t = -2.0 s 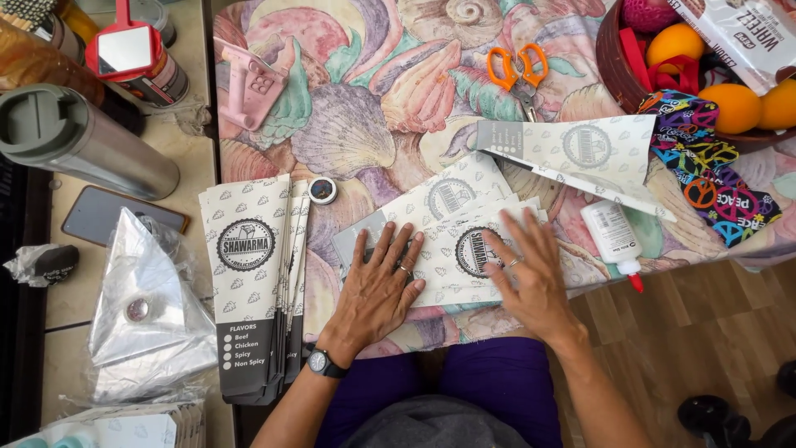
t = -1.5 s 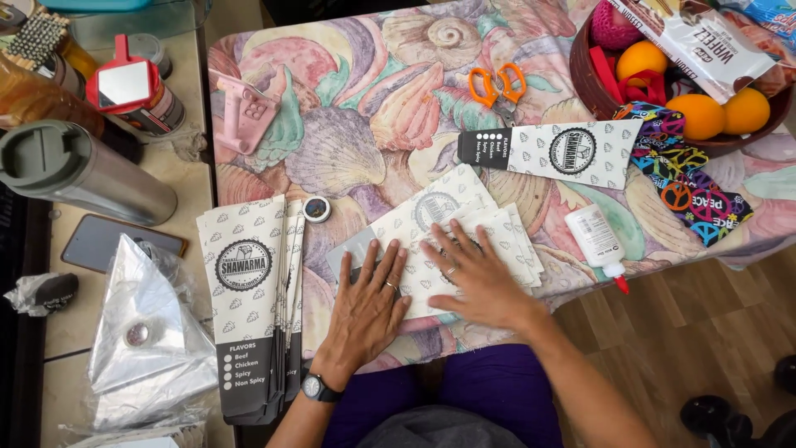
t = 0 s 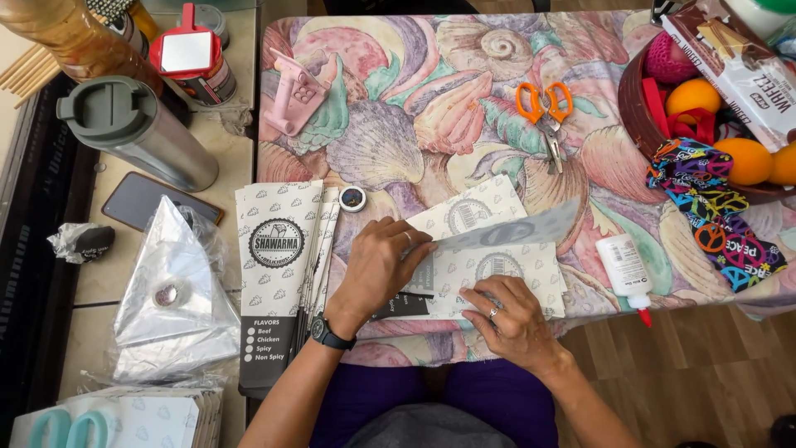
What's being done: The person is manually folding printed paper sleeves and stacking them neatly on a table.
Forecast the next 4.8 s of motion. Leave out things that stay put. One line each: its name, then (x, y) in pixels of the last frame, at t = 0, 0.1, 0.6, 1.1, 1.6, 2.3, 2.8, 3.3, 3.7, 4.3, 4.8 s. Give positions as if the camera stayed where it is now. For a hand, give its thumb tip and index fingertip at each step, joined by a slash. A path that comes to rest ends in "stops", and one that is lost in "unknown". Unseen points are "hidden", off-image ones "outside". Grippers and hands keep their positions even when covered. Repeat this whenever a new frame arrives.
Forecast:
printed shawarma paper sleeve: (498, 233) (498, 235) (484, 265) (560, 292) (625, 196) (656, 193) (659, 235) (645, 225) (685, 248) stops
left hand: (432, 246)/(426, 241) (430, 248)/(426, 248) (430, 280)/(427, 276) (417, 256)/(419, 250) (458, 341)/(426, 304) (433, 311)/(431, 256) (437, 303)/(444, 265) (443, 304)/(441, 267) (443, 305)/(442, 273) (443, 320)/(455, 281) (421, 317)/(451, 267)
right hand: (464, 308)/(463, 293) (465, 309)/(464, 294) (482, 287)/(485, 277) (624, 281)/(598, 283) (678, 254)/(693, 266) (720, 218)/(733, 208) (698, 224)/(714, 250) (612, 245)/(609, 240) (477, 312)/(473, 302) (514, 327)/(519, 298) (507, 274)/(534, 210)

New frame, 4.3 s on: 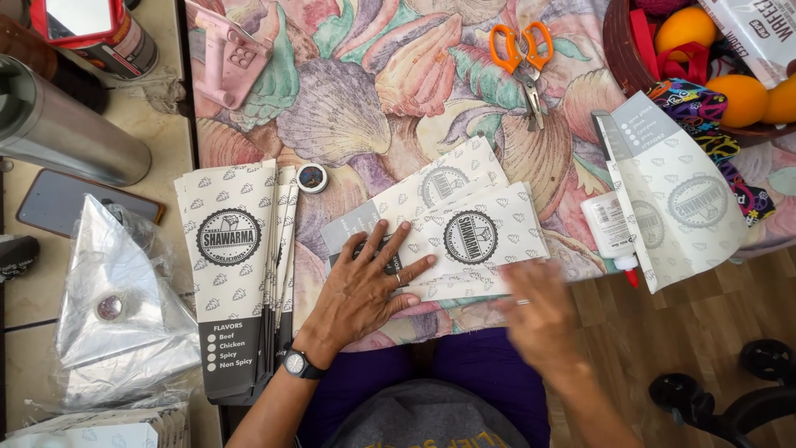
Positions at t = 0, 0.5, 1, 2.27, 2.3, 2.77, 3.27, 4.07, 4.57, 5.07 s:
printed shawarma paper sleeve: (672, 197) (672, 197) (672, 197) (672, 197) (672, 197) (672, 197) (672, 197) (672, 197) (661, 198) (416, 235)
stack of folded paper sleeves: (448, 253) (446, 254) (431, 251) (422, 261) (422, 261) (412, 274) (418, 263) (431, 270) (434, 277) (359, 323)
printed shawarma paper sleeve: (445, 243) (444, 248) (431, 247) (427, 245) (427, 246) (429, 255) (440, 243) (425, 257) (428, 265) hidden
left hand: (423, 303)/(433, 258) (400, 300)/(427, 244) (395, 293)/(397, 242) (407, 300)/(399, 246) (405, 299)/(396, 248) (394, 290)/(391, 247) (400, 276)/(395, 234) (372, 288)/(353, 237) (375, 269)/(374, 248) (382, 233)/(353, 189)
right hand: (498, 301)/(502, 270) (489, 248)/(514, 174) (470, 293)/(443, 206) (485, 203)/(522, 180) (485, 206)/(524, 178) (485, 231)/(492, 193) (477, 230)/(490, 186) (511, 257)/(537, 204) (614, 217)/(623, 210) (446, 282)/(426, 295)

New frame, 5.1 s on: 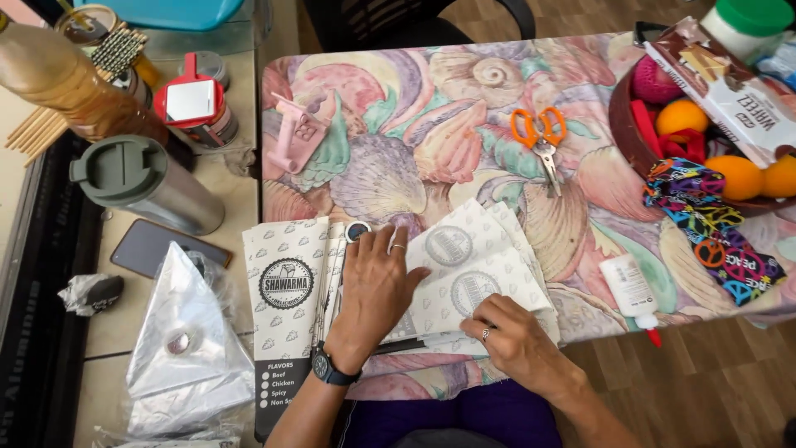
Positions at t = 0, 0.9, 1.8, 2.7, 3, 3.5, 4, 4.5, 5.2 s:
printed shawarma paper sleeve: (460, 271) (470, 271) hidden (469, 293) (475, 272) (614, 258) (501, 285) (482, 311) (553, 223)
left hand: (428, 270)/(404, 230) (435, 296)/(420, 294) (460, 323)/(454, 310) (459, 304)/(450, 300) (452, 295)/(445, 289) (451, 327)/(445, 319) (471, 294)/(467, 290) (461, 298)/(451, 294) (447, 325)/(441, 318)
right hand: (486, 316)/(468, 327) (476, 303)/(475, 298) unknown

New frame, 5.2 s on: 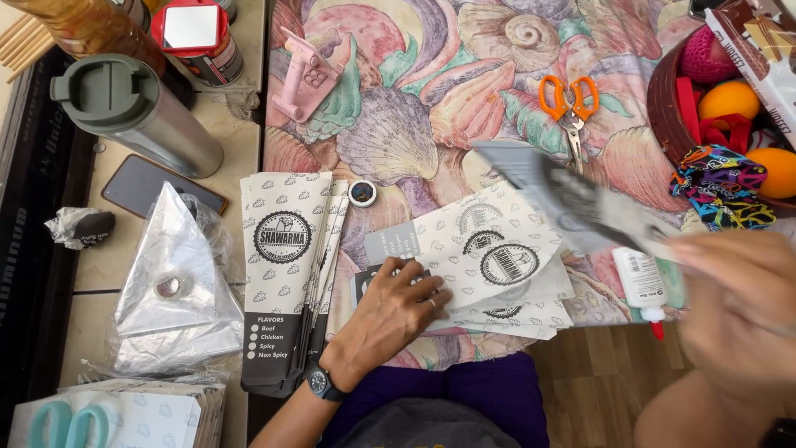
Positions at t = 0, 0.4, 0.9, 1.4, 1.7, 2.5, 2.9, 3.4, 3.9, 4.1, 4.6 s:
printed shawarma paper sleeve: (578, 205) (544, 311) (466, 271) (463, 275) (464, 276) (467, 277) (465, 268) (473, 272) (478, 268) stops
stack of folded paper sleeves: (473, 299) (473, 299) (473, 299) (473, 299) (473, 299) (470, 291) (466, 276) (466, 273) (490, 268) (497, 270) (519, 261)
left hand: (447, 302)/(442, 294) (371, 260)/(376, 255) (365, 238)/(395, 236) (436, 347)/(439, 262) (429, 334)/(445, 259) (415, 319)/(445, 249) (445, 317)/(446, 239) (458, 313)/(454, 247) (455, 302)/(456, 248) (454, 302)/(456, 248) (448, 292)/(456, 246)
right hand: (707, 246)/(693, 257) (633, 369)/(589, 348) (497, 242)/(478, 255) (489, 349)/(442, 234) (503, 328)/(451, 240) (503, 328)/(452, 245) (492, 314)/(458, 238) (470, 312)/(460, 263) (497, 296)/(491, 295) (484, 299)/(483, 298) (510, 320)/(514, 301)

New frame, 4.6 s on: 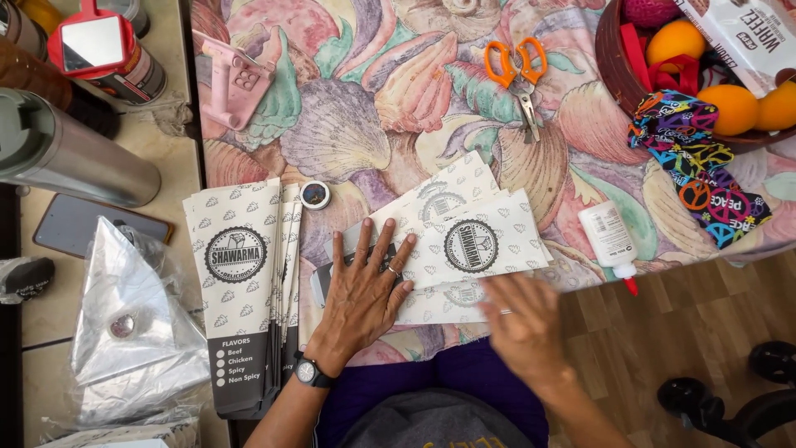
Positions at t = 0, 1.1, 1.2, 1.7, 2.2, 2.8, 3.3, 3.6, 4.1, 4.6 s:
stack of folded paper sleeves: (438, 254) (430, 258) (430, 257) (431, 261) (489, 184) (482, 213) (440, 279) (427, 263) stops
left hand: (412, 283)/(413, 235) (383, 288)/(385, 232) (376, 291)/(383, 237) (376, 283)/(378, 242) (415, 268)/(358, 188) (433, 235)/(427, 202) (443, 327)/(426, 321) (397, 266)/(395, 250) (408, 268)/(398, 226) (390, 288)/(377, 226)
right hand: (480, 300)/(482, 281) (459, 251)/(442, 207) (463, 250)/(440, 212) (467, 250)/(446, 218) (459, 242)/(474, 210) (438, 246)/(440, 208) (450, 259)/(451, 254) (435, 245)/(423, 232) (410, 271)/(399, 227) (444, 291)/(440, 213)

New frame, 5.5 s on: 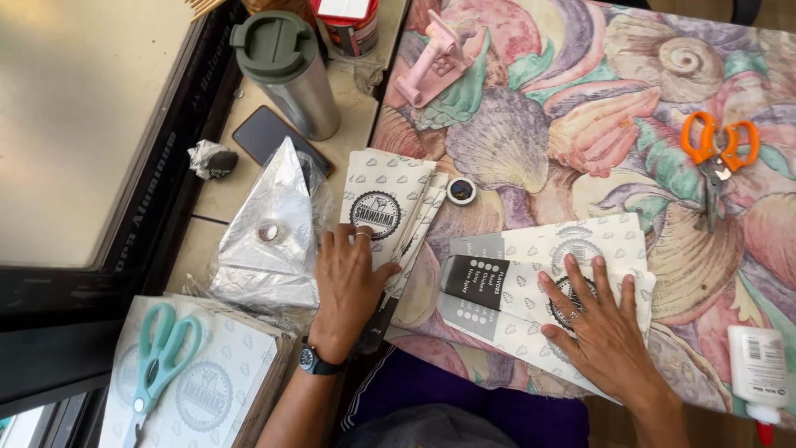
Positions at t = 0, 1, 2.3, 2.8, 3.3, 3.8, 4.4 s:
bundle of shawarma paper sleeves: (369, 243) (544, 307) (369, 243) (507, 321) (505, 323) (481, 321) (414, 233)
printed shawarma paper sleeve: hidden (568, 304) (547, 302) (584, 284) stops
printed shawarma paper sleeve: hidden hidden hidden hidden (527, 324) (562, 320) (634, 275)
left hand: (398, 267)/(365, 237) (507, 351)/(515, 271) (342, 297)/(323, 222) (464, 355)/(485, 285) (464, 357)/(485, 288) (435, 352)/(450, 287) (421, 281)/(386, 206)
right hand: (544, 329)/(543, 273) (645, 304)/(635, 281) (651, 334)/(652, 319) (600, 329)/(610, 310) (600, 332)/(602, 311) (609, 337)/(615, 321) (734, 351)/(756, 329)

